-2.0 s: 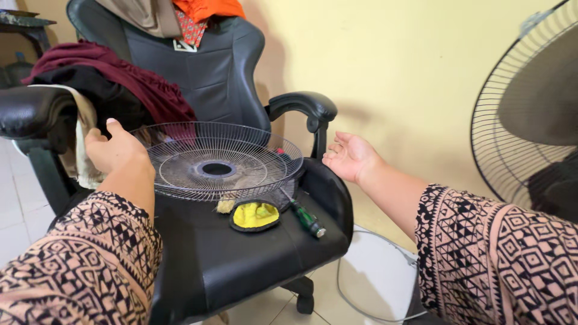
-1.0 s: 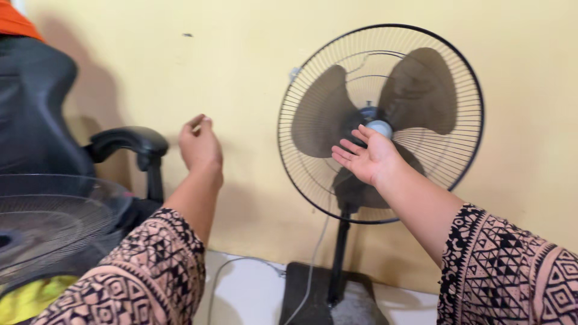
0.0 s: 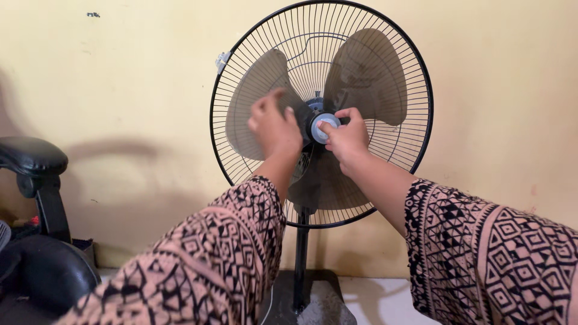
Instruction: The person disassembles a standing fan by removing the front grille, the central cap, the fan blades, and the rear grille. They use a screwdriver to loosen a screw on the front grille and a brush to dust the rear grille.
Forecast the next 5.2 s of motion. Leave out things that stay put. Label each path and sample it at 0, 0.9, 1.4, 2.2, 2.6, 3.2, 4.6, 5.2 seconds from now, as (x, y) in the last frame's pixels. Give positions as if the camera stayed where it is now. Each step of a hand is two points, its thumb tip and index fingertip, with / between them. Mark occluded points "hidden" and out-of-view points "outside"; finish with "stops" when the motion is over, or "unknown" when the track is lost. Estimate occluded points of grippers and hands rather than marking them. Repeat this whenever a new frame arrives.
left hand: (289, 112)/(282, 94) (314, 144)/(322, 111) (315, 140)/(317, 110) (317, 144)/(318, 107) (319, 142)/(317, 108) (317, 134)/(314, 113) (329, 117)/(330, 131) (334, 126)/(343, 135)
right hand: (318, 124)/(335, 117) (321, 121)/(333, 140) (326, 117)/(336, 141) (327, 115)/(343, 135) (327, 117)/(337, 140) (320, 130)/(332, 114) (342, 120)/(345, 117) (328, 130)/(345, 136)

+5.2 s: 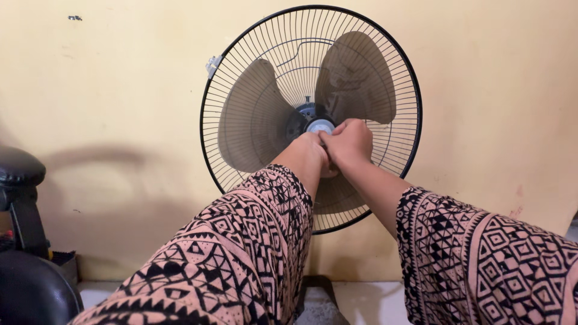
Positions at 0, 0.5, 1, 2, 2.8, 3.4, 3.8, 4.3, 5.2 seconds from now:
pale grey round fan cap: (320, 131) (321, 129) (327, 132) (299, 154) (91, 232) outside outside outside outside
left hand: (325, 130)/(335, 138) (320, 127)/(322, 137) (324, 126)/(324, 135) (281, 143)/(286, 135) (80, 215)/(84, 205) outside outside outside (73, 226)/(78, 223)
right hand: (319, 134)/(336, 139) (323, 131)/(331, 127) (334, 127)/(342, 130) (298, 142)/(286, 139) (115, 213)/(114, 213) (46, 310)/(41, 305) outside outside (115, 217)/(116, 213)

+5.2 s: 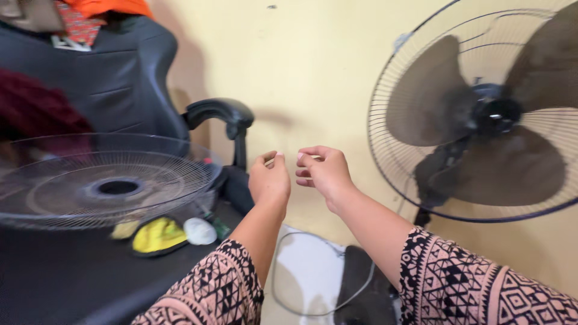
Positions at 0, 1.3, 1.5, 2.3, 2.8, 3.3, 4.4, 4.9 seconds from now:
smoky three-blade fan propeller: (496, 116) (487, 120) (489, 123) (480, 125) (477, 123) (479, 122) (483, 123) (492, 120)
left hand: (279, 156)/(275, 157) (443, 136)/(450, 149) (443, 141)/(441, 153) (440, 145)/(442, 153) (434, 139)/(425, 145) (433, 132)/(430, 136) (445, 132)/(445, 138) (457, 122)/(462, 128)
right hand: (302, 157)/(299, 155) (492, 120)/(501, 120) (489, 122)/(509, 125) (470, 124)/(487, 138) (474, 120)/(494, 129) (476, 118)/(487, 132) (480, 122)/(484, 133) (481, 123)/(532, 104)

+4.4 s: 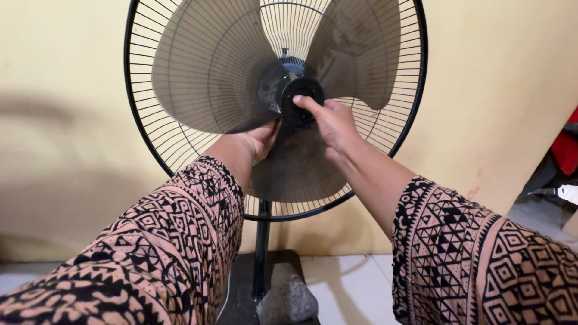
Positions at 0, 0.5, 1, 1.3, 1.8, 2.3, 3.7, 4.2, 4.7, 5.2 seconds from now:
left hand: (277, 109)/(280, 116) (281, 98)/(289, 105) (286, 91)/(294, 98) (287, 90)/(291, 94) (288, 85)/(294, 83) (252, 109)/(276, 113) (325, 16)/(327, 14) (294, 64)/(298, 26) (284, 69)/(295, 32) (267, 71)/(263, 8)
right hand: (298, 98)/(307, 110) (297, 100)/(336, 75) (282, 133)/(294, 71) (281, 122)/(297, 70) (281, 122)/(298, 74) (296, 122)/(305, 69) (284, 106)/(338, 90) (279, 82)/(329, 96) (280, 90)/(318, 107) (268, 97)/(317, 94)

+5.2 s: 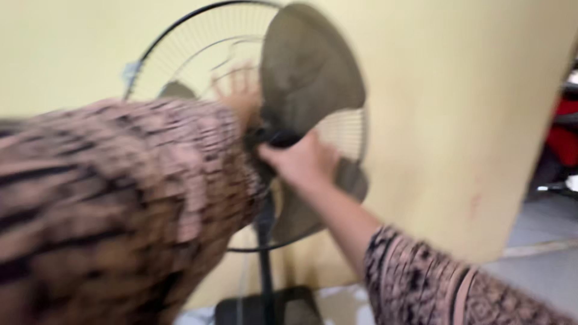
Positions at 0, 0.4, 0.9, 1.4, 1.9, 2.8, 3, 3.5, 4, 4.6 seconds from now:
smoky three-blade fan propeller: (284, 149) (289, 150) (296, 142) (295, 149) (276, 160) (217, 189) (200, 188) (131, 166) outside outside
left hand: (264, 121)/(256, 73) (277, 122)/(281, 103) (273, 130)/(272, 129) (292, 145)/(285, 148) (260, 138)/(247, 151) (167, 181)/(155, 216) (104, 166)/(125, 210) outside unknown
right hand: (264, 147)/(305, 138) (265, 150)/(300, 149) (269, 151)/(292, 146) (268, 160)/(299, 151) (286, 150)/(309, 143) (322, 165)/(301, 175) (304, 162)/(285, 173) (233, 144)/(221, 155) (118, 171)/(97, 187) outside

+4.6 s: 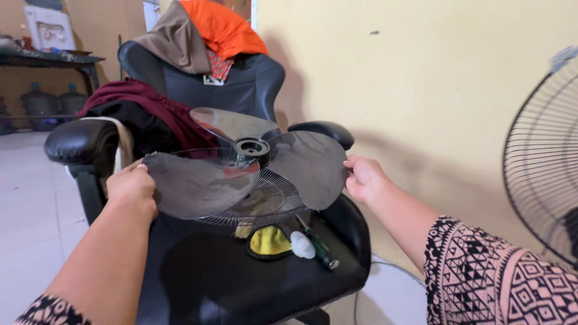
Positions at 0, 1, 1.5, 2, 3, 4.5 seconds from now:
smoky three-blade fan propeller: (252, 150) (247, 184) (246, 187) (249, 189) (249, 189) hidden
left hand: (145, 165)/(151, 157) (162, 174)/(158, 187) (157, 179)/(155, 189) (197, 138)/(195, 140) (452, 146)/(447, 145) (491, 139)/(496, 121)
right hand: (346, 161)/(338, 159) (329, 162)/(325, 168) (321, 159)/(319, 166) (348, 144)/(339, 149) outside outside

